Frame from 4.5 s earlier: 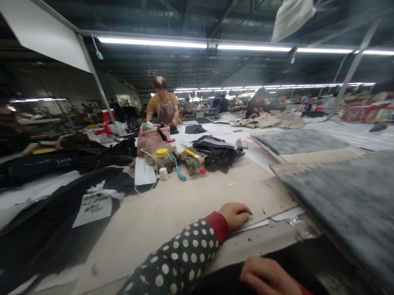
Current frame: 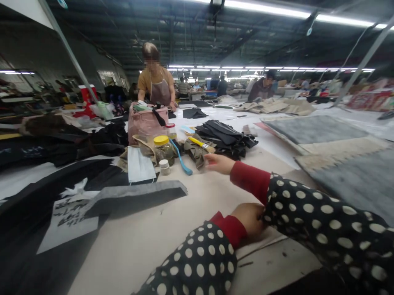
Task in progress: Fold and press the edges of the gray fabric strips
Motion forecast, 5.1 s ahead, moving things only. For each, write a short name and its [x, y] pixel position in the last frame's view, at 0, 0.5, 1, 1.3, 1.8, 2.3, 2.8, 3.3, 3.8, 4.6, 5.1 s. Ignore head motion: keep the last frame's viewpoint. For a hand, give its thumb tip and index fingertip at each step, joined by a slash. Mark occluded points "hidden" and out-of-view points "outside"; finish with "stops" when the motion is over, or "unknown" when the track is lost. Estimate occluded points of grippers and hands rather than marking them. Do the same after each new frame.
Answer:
gray fabric strip: hidden hidden hidden hidden hidden outside outside [276, 164] [246, 203] [198, 234] [198, 234]
black strip with gray border: [137, 199] [137, 199] [137, 199] [137, 199] [137, 199] [137, 199] [137, 199] [137, 199] [137, 199] [148, 198] [148, 198]
small white scrap: hidden [244, 181] [228, 164] stops
left hand: [269, 223]/[271, 223] [272, 218]/[276, 219] [272, 215]/[277, 218] [275, 215]/[277, 219] [277, 219]/[275, 219] [276, 219]/[275, 219] [276, 219]/[276, 220] [271, 209]/[268, 207] [220, 241]/[219, 241] [180, 199]/[182, 201] [174, 198]/[177, 195]
right hand: [208, 165]/[205, 157] [247, 181]/[243, 181] [235, 169]/[233, 167] [265, 191]/[261, 183] outside outside outside [336, 155]/[335, 116] [268, 200]/[258, 184] unknown

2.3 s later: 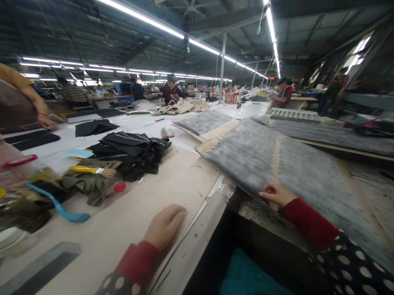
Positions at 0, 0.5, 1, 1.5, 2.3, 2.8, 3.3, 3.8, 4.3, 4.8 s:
gray fabric strip: [237, 178] [224, 168] [107, 189] [130, 231] outside stops
black strip with gray border: [42, 270] [42, 270] [42, 270] [42, 270] outside outside outside outside outside outside
left hand: [183, 214]/[186, 213] [182, 214]/[185, 213] [176, 208]/[178, 206] outside/[123, 293] [49, 285]/[62, 279] [36, 290]/[53, 275] [36, 291]/[53, 280] outside/[45, 270] [27, 291]/[41, 284] outside/[3, 294]
right hand: [261, 193]/[266, 191] [239, 178]/[237, 164] [140, 163]/[126, 129] [176, 199]/[170, 188] unknown

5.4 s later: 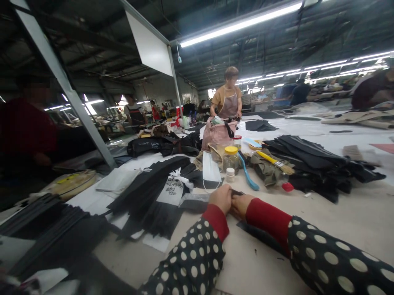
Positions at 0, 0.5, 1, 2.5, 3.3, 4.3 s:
gray fabric strip: [262, 236] [262, 236] [262, 236] [262, 236] [322, 251] [315, 252]
black strip with angled ends: [236, 194] [178, 182] [34, 155] outside [327, 270] [318, 268]
black strip with gray border: [200, 202] [213, 197] [217, 200] stops
left hand: [230, 192]/[233, 193] [158, 168]/[157, 169] [20, 157]/outside [297, 284]/[295, 267] [252, 238]/[249, 227] [253, 241]/[253, 230]
right hand: [229, 208]/[230, 204] [226, 210]/[228, 204] [226, 214]/[229, 207] outside outside outside/[391, 287]

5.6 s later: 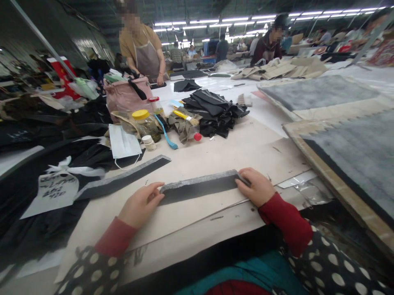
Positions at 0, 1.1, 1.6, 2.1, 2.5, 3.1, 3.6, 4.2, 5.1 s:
black strip with angled ends: [200, 189] [202, 189] [201, 189] [204, 189] [203, 190] [206, 191] [191, 190] [201, 189] [191, 190]
left hand: [162, 194]/[164, 186] [164, 194]/[163, 184] [164, 195]/[163, 184] [161, 195]/[164, 183] [160, 198]/[162, 185] [176, 200]/[182, 189] [224, 217]/[220, 188] [171, 219]/[167, 195] [240, 189]/[244, 188]
right hand: [238, 181]/[242, 184] [241, 180]/[244, 169] [244, 182]/[242, 178] [242, 183]/[243, 179] [241, 185]/[238, 180] [239, 184]/[235, 177] [217, 203]/[213, 186] [239, 202]/[237, 184] [253, 177]/[246, 179]

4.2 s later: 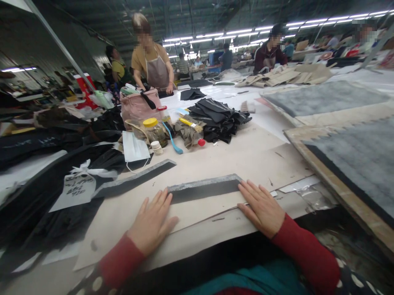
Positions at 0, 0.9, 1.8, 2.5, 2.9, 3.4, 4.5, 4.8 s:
gray fabric strip: [203, 182] [198, 184] stops
black strip with angled ends: [204, 191] [194, 191] [192, 192] stops
left hand: [176, 218]/[173, 197] [241, 192]/[245, 191] [240, 192]/[245, 189] [240, 185]/[247, 184] [239, 187]/[246, 185] [239, 189]/[246, 185] [238, 192]/[245, 188] [237, 192]/[246, 187]
right hand: [240, 205]/[238, 187] [254, 181]/[248, 183] [249, 188]/[248, 187] [252, 188]/[248, 186] [253, 189]/[248, 188] [258, 193]/[247, 190] [249, 187]/[238, 182] [246, 182]/[238, 179]

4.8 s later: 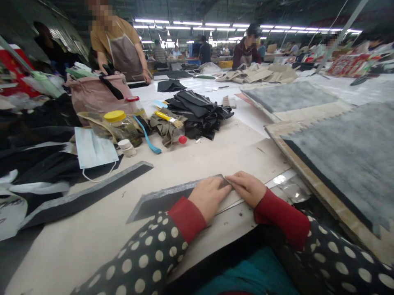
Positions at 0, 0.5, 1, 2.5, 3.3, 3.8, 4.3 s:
gray fabric strip: [176, 188] [174, 189] [174, 189] [176, 189] [177, 187] [206, 177] [206, 178]
black strip with angled ends: [171, 199] [170, 200] [171, 199] [168, 198] [168, 197] [205, 187] [206, 187]
left hand: [223, 195]/[231, 188] [223, 195]/[229, 189] [221, 194]/[226, 192] [209, 178]/[212, 175] [210, 180]/[212, 181] [202, 177]/[207, 174] [201, 177]/[208, 176]
right hand: [232, 182]/[223, 179] [230, 186]/[221, 182] [229, 185]/[219, 181] [224, 176]/[216, 174] [221, 179]/[219, 181] [220, 178]/[223, 176] [221, 177]/[210, 176]

